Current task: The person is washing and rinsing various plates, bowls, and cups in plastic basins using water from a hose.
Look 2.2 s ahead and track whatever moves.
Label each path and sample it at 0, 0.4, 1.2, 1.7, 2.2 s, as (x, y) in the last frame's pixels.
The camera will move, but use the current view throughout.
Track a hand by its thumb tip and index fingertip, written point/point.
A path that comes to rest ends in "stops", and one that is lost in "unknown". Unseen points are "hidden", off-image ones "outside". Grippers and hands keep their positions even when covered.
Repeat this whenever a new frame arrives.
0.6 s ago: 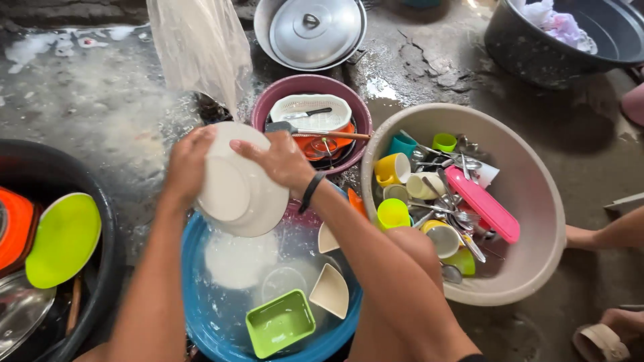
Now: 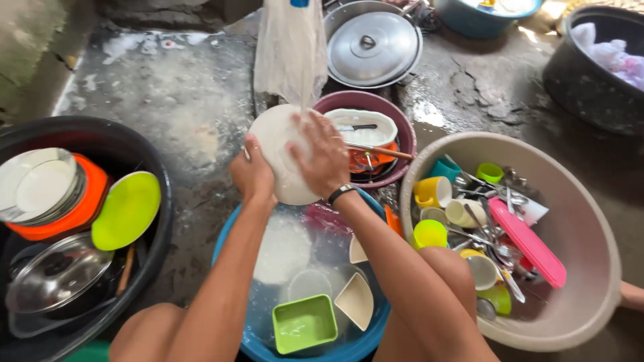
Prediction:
left hand: (248, 135)/(264, 143) (248, 146)/(270, 141) (308, 160)/(292, 127) (243, 140)/(231, 132) (242, 147)/(264, 127)
right hand: (286, 148)/(289, 116) (344, 124)/(340, 139) (328, 135)/(313, 141) (318, 131)/(310, 132) (299, 150)/(299, 137)

